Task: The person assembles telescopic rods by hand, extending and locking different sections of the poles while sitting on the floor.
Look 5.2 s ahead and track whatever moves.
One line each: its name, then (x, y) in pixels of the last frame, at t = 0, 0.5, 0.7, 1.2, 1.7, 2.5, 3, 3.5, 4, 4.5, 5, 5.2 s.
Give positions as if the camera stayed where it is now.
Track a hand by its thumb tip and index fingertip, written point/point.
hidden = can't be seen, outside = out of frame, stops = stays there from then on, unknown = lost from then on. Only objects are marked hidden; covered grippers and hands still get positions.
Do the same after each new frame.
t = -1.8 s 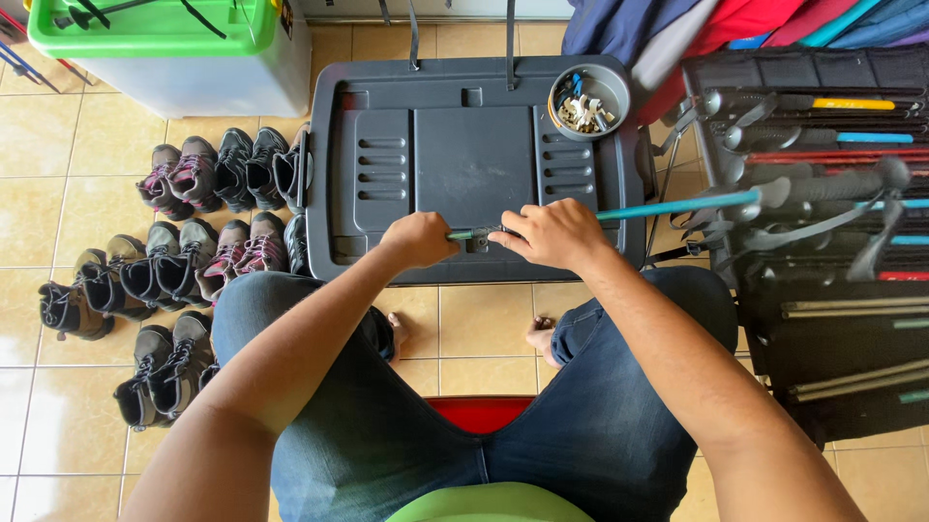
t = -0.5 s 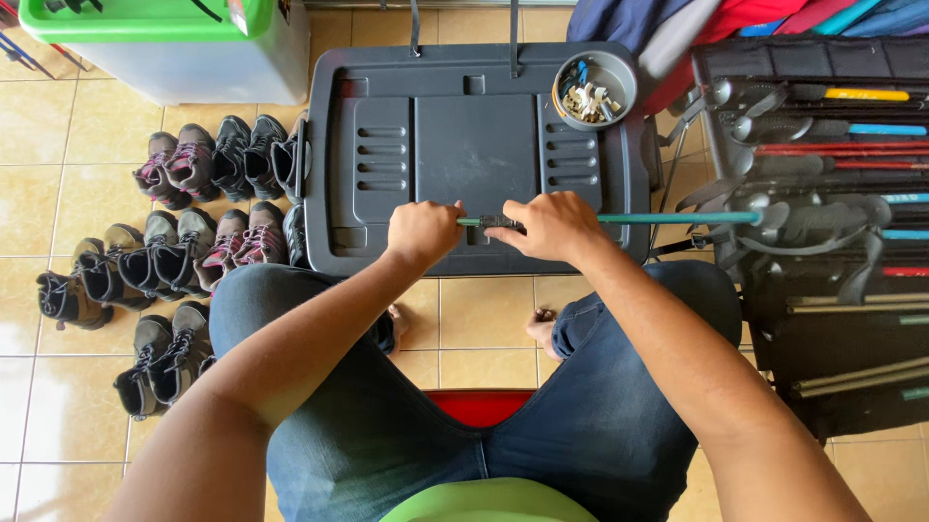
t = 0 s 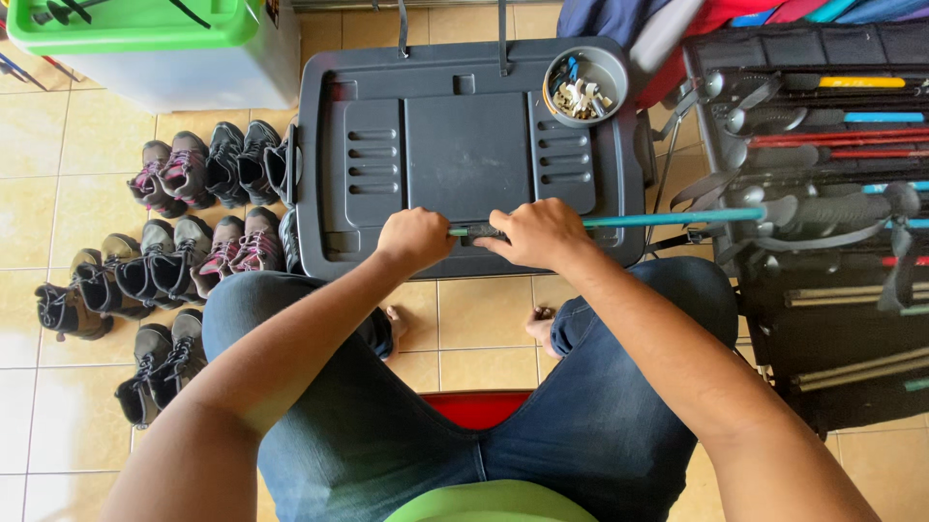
teal trekking pole: (650, 220) (652, 217) (648, 224) (636, 238) (644, 231) (649, 233) (632, 237) (632, 241) (634, 224) (630, 237) (653, 224) (655, 218)
left hand: (450, 236)/(439, 242) (450, 221)/(446, 233) (454, 236)/(442, 242) (447, 238)/(439, 242) (454, 248)/(439, 250) (460, 227)/(455, 230) (462, 207)/(461, 201) (460, 221)/(455, 220) (455, 235)/(446, 239) (447, 202)/(444, 196) (442, 237)/(433, 243) (449, 264)/(440, 262)
right hand: (480, 242)/(511, 234) (480, 241)/(510, 234) (480, 242)/(506, 239) (470, 244)/(495, 240) (477, 253)/(497, 235) (476, 239)/(498, 223) (488, 217)/(492, 197) (481, 228)/(487, 231) (473, 235)/(484, 223) (489, 212)/(502, 207) (480, 240)/(487, 223) (476, 250)/(476, 227)

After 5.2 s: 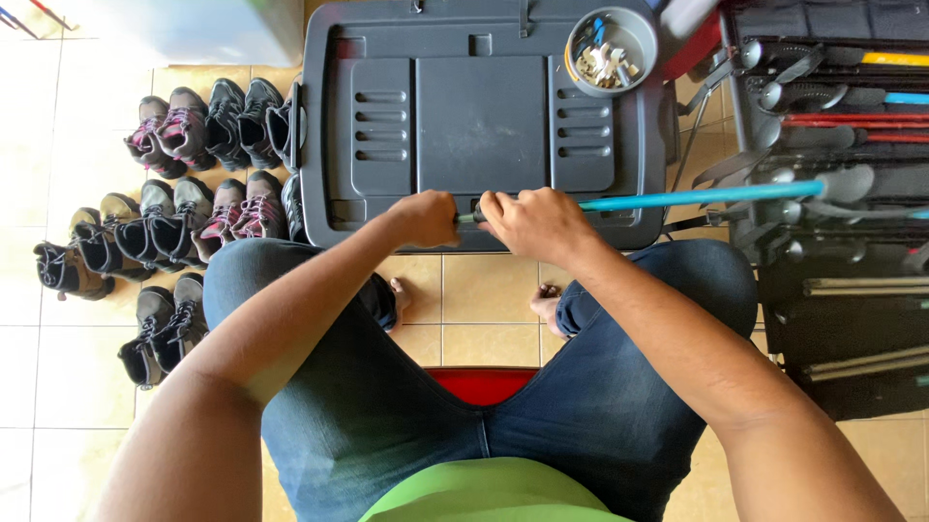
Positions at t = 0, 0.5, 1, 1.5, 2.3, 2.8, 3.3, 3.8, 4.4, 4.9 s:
teal trekking pole: (679, 197) (664, 213) (673, 200) (661, 215) (652, 221) (645, 217) (659, 228) (669, 198) (659, 213) (662, 197)
left hand: (457, 237)/(448, 235) (467, 175)/(465, 167) (459, 217)/(449, 219) (478, 163)/(474, 165) (455, 191)/(454, 201) (460, 165)/(462, 173) (466, 203)/(459, 209) (467, 224)/(451, 225) (457, 195)/(455, 204) (465, 223)/(448, 221)
right hand: (488, 223)/(490, 200) (506, 185)/(521, 180) (486, 216)/(492, 193) (503, 179)/(522, 192) (491, 199)/(508, 205) (494, 190)/(505, 184) (493, 213)/(507, 209) (480, 218)/(485, 207) (485, 205)/(502, 198) (478, 215)/(482, 199)

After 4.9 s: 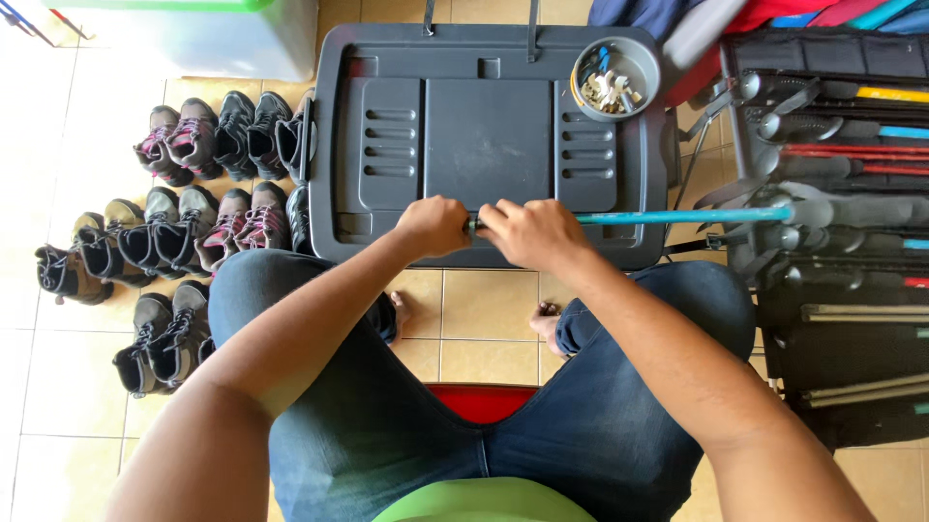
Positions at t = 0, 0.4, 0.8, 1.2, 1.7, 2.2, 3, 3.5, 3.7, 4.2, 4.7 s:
teal trekking pole: (665, 218) (661, 233) (673, 226) (668, 228) (670, 230) (674, 225) (662, 215) (623, 203) (623, 197) (623, 209) (625, 207)
left hand: (470, 238)/(452, 236) (472, 198)/(471, 188) (472, 229)/(456, 233) (469, 272)/(453, 266) (480, 212)/(476, 191) (471, 222)/(461, 229) (483, 217)/(482, 193) (454, 188)/(449, 190) (456, 189)/(442, 179) (470, 202)/(482, 167) (476, 202)/(481, 176)
right hand: (484, 230)/(488, 214) (501, 203)/(517, 197) (492, 228)/(495, 211) (495, 247)/(481, 238) (491, 211)/(504, 201) (489, 225)/(495, 213) (488, 209)/(503, 198) (499, 199)/(507, 172) (521, 191)/(522, 182) (515, 202)/(514, 190) (514, 201)/(514, 191)

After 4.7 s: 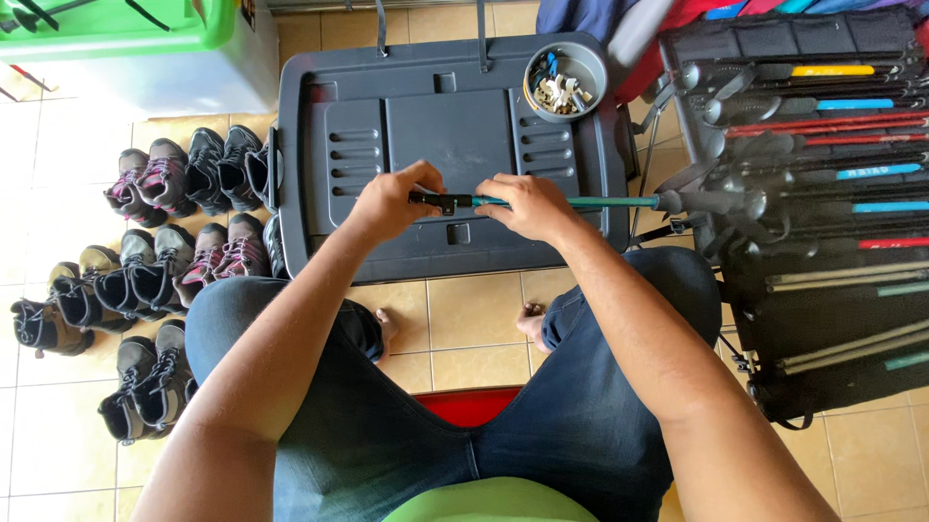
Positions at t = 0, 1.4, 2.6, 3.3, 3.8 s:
teal trekking pole: (584, 202) (566, 211) (569, 215) (564, 220) (554, 219)
left hand: (442, 212)/(445, 187) (437, 220)/(440, 205) (429, 235)/(433, 225) (415, 207)/(424, 204) (393, 225)/(413, 208)
right hand: (478, 207)/(477, 198) (466, 219)/(462, 210) (524, 139)/(524, 140) (563, 98)/(561, 95) (564, 106)/(567, 108)

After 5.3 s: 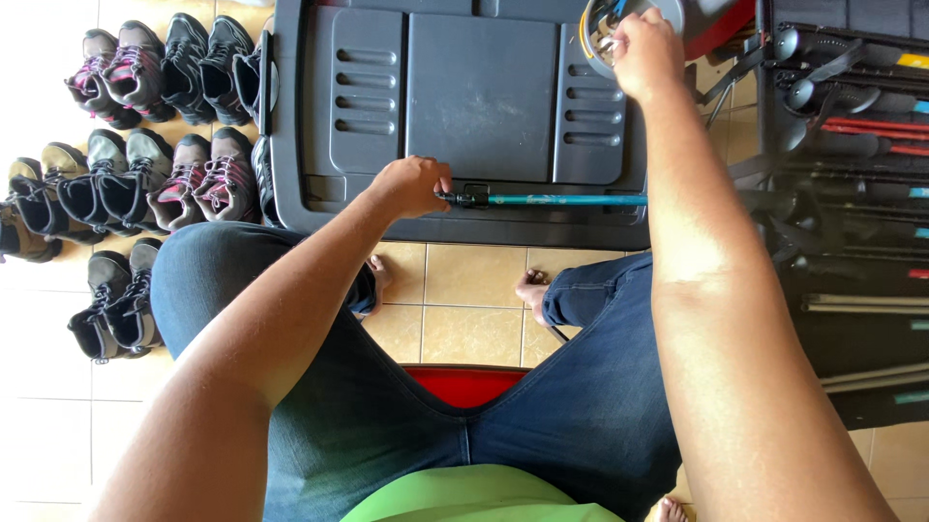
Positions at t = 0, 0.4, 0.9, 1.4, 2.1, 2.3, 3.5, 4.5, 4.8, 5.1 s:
teal trekking pole: (592, 200) (590, 203) (592, 211) (593, 209) (592, 201) (592, 202) (596, 201) (608, 187) stops
small beige lock lever: hidden hidden hidden hidden hidden hidden (525, 133) (491, 194) (485, 196) (481, 200)
left hand: (447, 206)/(446, 190) (460, 208)/(469, 194) (454, 215)/(465, 206) (434, 217)/(442, 205) (429, 197)/(444, 188) (433, 199)/(446, 188) (439, 183)/(446, 187) (456, 187)/(471, 172) stops
right hand: (617, 40)/(617, 38) (621, 44)/(618, 39) (632, 45)/(624, 47) (622, 62)/(612, 47) (631, 60)/(629, 54) (618, 66)/(624, 60) (536, 133)/(538, 127) (478, 200)/(478, 189) (478, 199)/(479, 188) (471, 199)/(473, 192)

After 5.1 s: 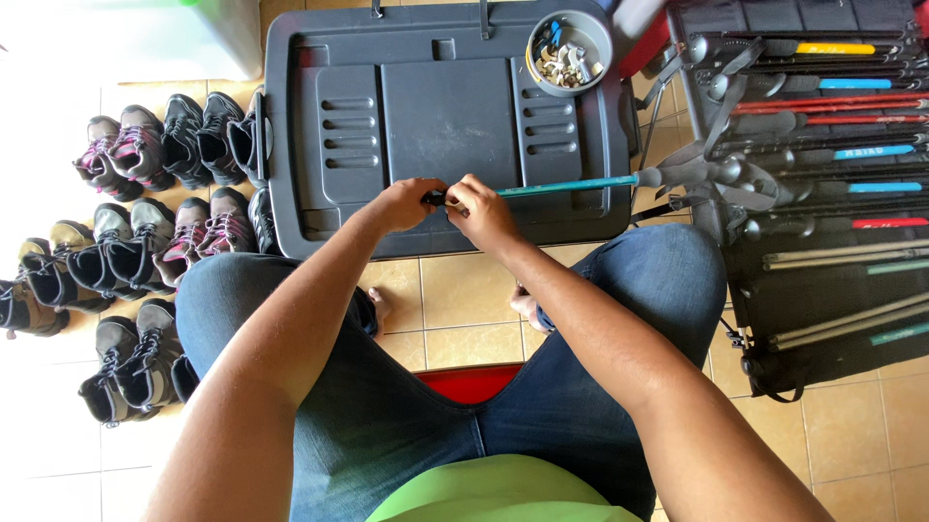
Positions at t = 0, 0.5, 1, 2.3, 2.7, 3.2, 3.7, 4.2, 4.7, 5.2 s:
small beige lock lever: (457, 207) (457, 203) (448, 214) (451, 207) (448, 209) (450, 204) (450, 200) (455, 190) stops
small metal screw: hidden hidden hidden hidden hidden hidden (522, 80) (450, 167) stops
left hand: (436, 206)/(447, 192) (434, 205)/(445, 192) (443, 205)/(450, 190) (452, 211)/(447, 199) (447, 213)/(442, 199) (446, 207)/(435, 198) (445, 202)/(433, 190) (454, 194)/(442, 174) stops
right hand: (449, 208)/(449, 202) (450, 205)/(460, 202) (448, 205)/(442, 221) (467, 168)/(468, 193) (579, 74)/(572, 75) (576, 75)/(572, 79) (522, 89)/(523, 85) (451, 168)/(446, 157) (450, 169)/(445, 159) (451, 170)/(450, 165)

